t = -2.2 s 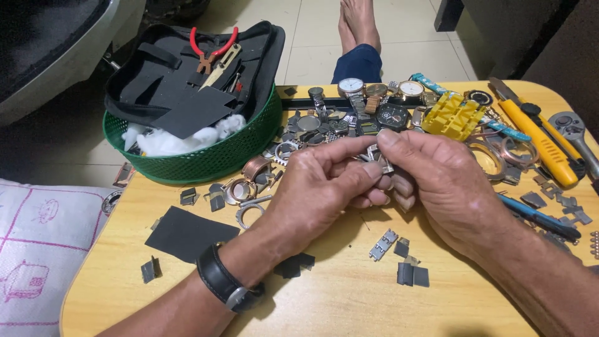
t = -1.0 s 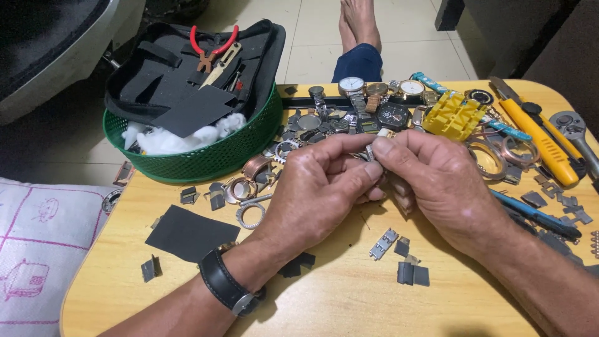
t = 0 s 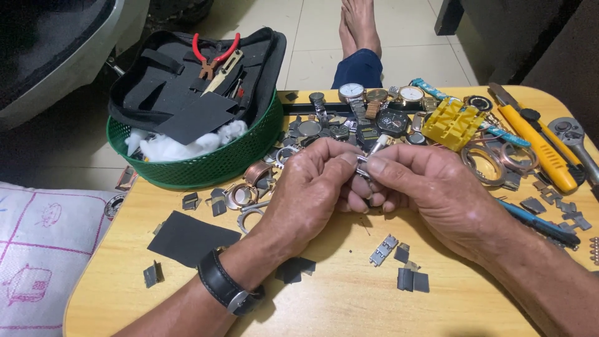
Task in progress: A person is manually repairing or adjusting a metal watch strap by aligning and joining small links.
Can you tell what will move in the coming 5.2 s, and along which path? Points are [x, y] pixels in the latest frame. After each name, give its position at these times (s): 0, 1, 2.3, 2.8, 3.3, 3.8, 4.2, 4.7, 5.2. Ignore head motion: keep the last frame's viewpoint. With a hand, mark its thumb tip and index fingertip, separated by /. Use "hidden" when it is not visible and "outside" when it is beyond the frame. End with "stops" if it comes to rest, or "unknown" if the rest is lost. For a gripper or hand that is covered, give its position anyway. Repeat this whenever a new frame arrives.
silver metal watch clasp: [362, 166] [364, 164] [374, 159] [373, 160] [366, 160] stops
left hand: [351, 158]/[364, 160] [357, 160]/[358, 159] [363, 169]/[374, 156] [358, 166]/[368, 157] [357, 166]/[368, 156] [356, 169]/[368, 162] [356, 167]/[365, 159] [363, 168]/[372, 164] [355, 166]/[365, 157]
right hand: [378, 170]/[368, 180] [383, 163]/[372, 153] [390, 142]/[385, 176] [397, 146]/[393, 155] [383, 160]/[377, 159] [383, 160]/[373, 163] [382, 164]/[370, 159] [385, 149]/[378, 163] [387, 154]/[373, 158]

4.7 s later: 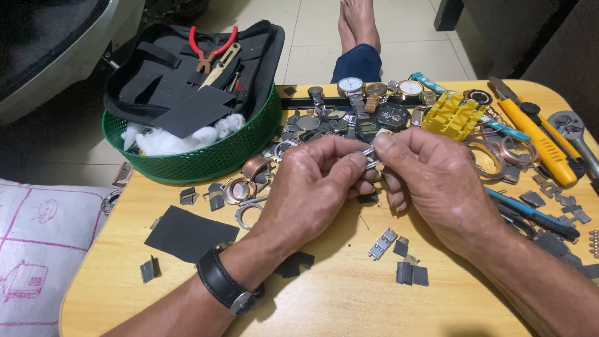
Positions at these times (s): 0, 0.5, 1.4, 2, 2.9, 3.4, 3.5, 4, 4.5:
left hand: [363, 163]/[372, 160] [355, 161]/[365, 152] [365, 165]/[365, 143] [360, 162]/[366, 127] [361, 167]/[367, 161] [359, 166]/[365, 158] [358, 165]/[364, 158] [361, 175]/[364, 142] [366, 172]/[382, 141]
right hand: [385, 144]/[378, 159] [387, 149]/[373, 154] [382, 151]/[383, 178] [378, 156]/[380, 179] [386, 164]/[377, 152] [387, 159]/[379, 152] [382, 161]/[376, 156] [385, 165]/[376, 156] [388, 151]/[378, 160]

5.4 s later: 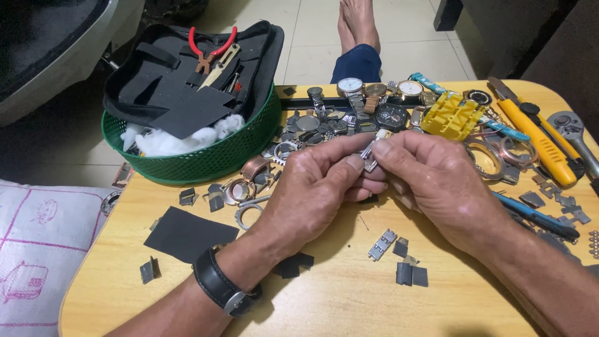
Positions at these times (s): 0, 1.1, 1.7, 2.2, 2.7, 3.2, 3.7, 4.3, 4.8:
small folded dark sandpaper piece: hidden hidden hidden hidden [373, 144] [366, 151] [373, 149] [366, 154] [364, 157]
left hand: [358, 165]/[370, 133] [356, 166]/[370, 135] [355, 164]/[369, 136] [361, 156]/[369, 159] [343, 141]/[349, 157] [347, 143]/[353, 158] [357, 157]/[370, 152] [354, 155]/[367, 149] [353, 156]/[364, 152]
right hand: [383, 154]/[378, 166] [373, 170]/[370, 161] [368, 174]/[369, 171] [386, 145]/[379, 175] [386, 158]/[373, 145] [375, 167]/[367, 169] [391, 154]/[378, 136] [378, 168]/[368, 156] [373, 170]/[362, 170]

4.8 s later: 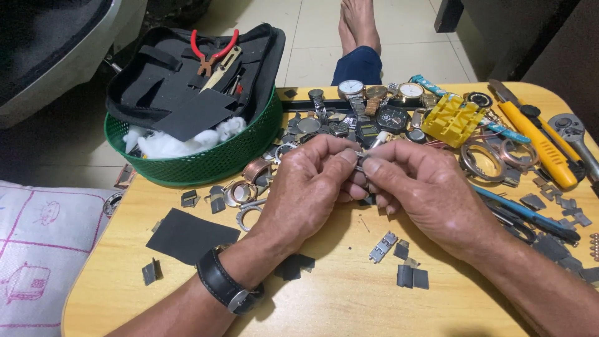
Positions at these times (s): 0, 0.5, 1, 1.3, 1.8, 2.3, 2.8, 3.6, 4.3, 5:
silver metal watch clasp: [360, 162] [363, 162] [363, 161] [364, 161] [366, 163] [368, 169] [364, 159] [369, 168] [369, 171] [367, 175]
left hand: [353, 157]/[364, 153] [354, 157]/[364, 156] [355, 159]/[366, 158] [351, 155]/[362, 154] [354, 158]/[365, 158] [361, 163]/[376, 159] [357, 166]/[365, 161] [363, 167]/[376, 151] [360, 171]/[375, 157] [359, 171]/[370, 163]
right hand: [373, 171]/[362, 171] [377, 163]/[366, 172] [375, 164]/[367, 171] [383, 157]/[372, 157] [381, 161]/[371, 147] [378, 162]/[368, 163] [381, 160]/[375, 161] [381, 156]/[373, 169] [385, 156]/[383, 171] [377, 166]/[371, 168]

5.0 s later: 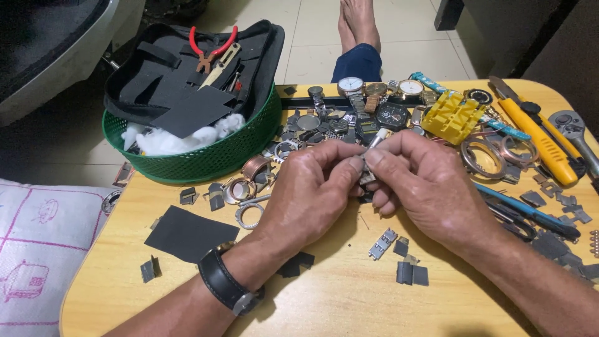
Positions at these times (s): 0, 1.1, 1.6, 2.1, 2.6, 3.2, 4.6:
silver metal watch clasp: [366, 171] [365, 165] [368, 165] [358, 157] [362, 158] [370, 170] [369, 167]
left hand: [358, 168]/[370, 160] [357, 163]/[366, 157] [359, 161]/[371, 157] [363, 172]/[367, 149] [361, 170]/[360, 144] [368, 173]/[379, 159] [365, 172]/[373, 154]
right hand: [377, 163]/[370, 165] [378, 160]/[368, 170] [382, 158]/[370, 161] [377, 163]/[373, 167] [383, 160]/[373, 159] [378, 154]/[370, 163] [383, 152]/[376, 161]

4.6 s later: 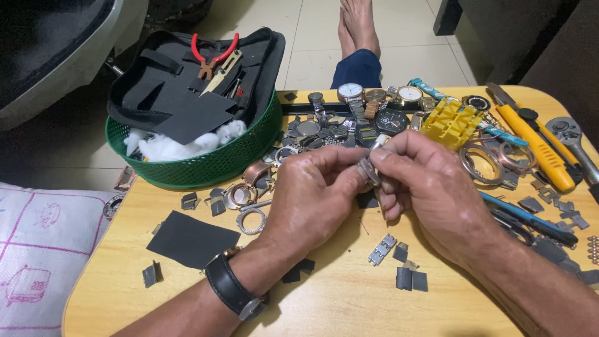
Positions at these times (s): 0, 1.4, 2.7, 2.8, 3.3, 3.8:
silver metal watch clasp: [368, 171] [364, 171] [362, 160] [361, 159] [365, 172] [366, 174]
small folded dark sandpaper piece: hidden [364, 162] [375, 159] [376, 159] [374, 156] [365, 154]
left hand: [364, 176]/[372, 158] [364, 178]/[371, 163] [356, 168]/[356, 152] [353, 167]/[355, 151] [357, 174]/[373, 148] [366, 173]/[374, 166]
right hand: [383, 156]/[375, 165] [379, 166]/[376, 165] [394, 162]/[376, 147] [391, 164]/[372, 147] [395, 157]/[380, 138] [378, 165]/[372, 147]

